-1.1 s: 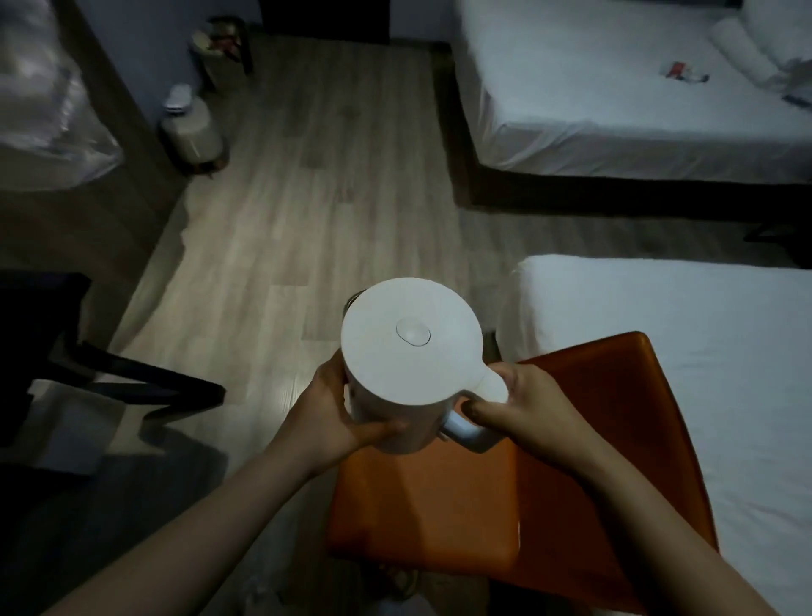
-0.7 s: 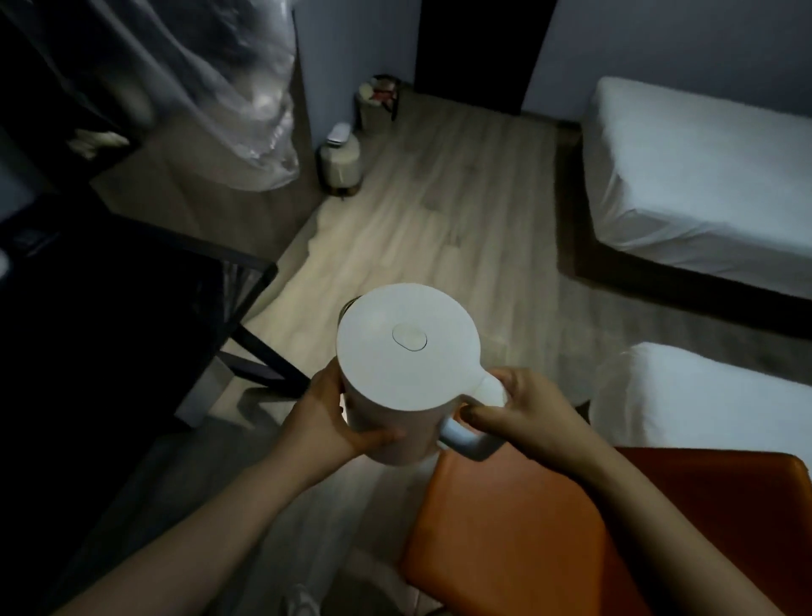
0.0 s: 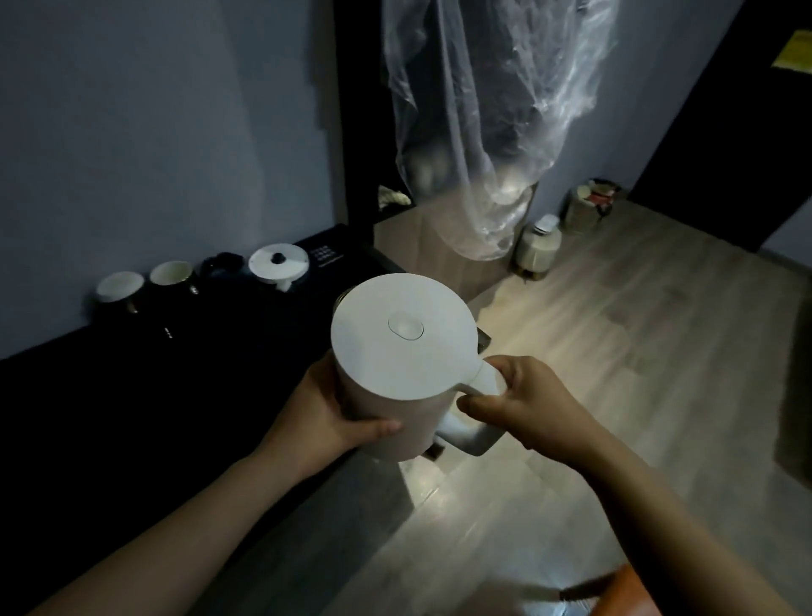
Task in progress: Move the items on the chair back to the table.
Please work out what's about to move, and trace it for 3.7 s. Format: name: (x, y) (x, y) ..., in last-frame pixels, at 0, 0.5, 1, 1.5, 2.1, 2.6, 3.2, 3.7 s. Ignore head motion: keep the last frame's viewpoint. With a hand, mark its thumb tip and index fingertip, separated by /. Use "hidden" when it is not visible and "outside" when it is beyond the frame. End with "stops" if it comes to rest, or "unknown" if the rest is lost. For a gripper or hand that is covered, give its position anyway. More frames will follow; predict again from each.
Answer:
white electric kettle: (403, 365) (371, 278) (343, 234) (278, 210) (266, 208) (261, 199) (264, 201) (268, 202)
left hand: (406, 434)/(373, 351) (391, 328)/(331, 272) (367, 271)/(309, 235) (293, 249)/(252, 211) (281, 235)/(242, 211) (275, 222)/(241, 206) (277, 221)/(242, 209) (280, 216)/(242, 210)
right hand: (464, 399)/(479, 399) (430, 284)/(430, 284) (394, 236)/(394, 241) (322, 214)/(329, 214) (301, 203)/(310, 207) (292, 195)/(299, 199) (293, 199)/(298, 201) (299, 203)/(302, 203)

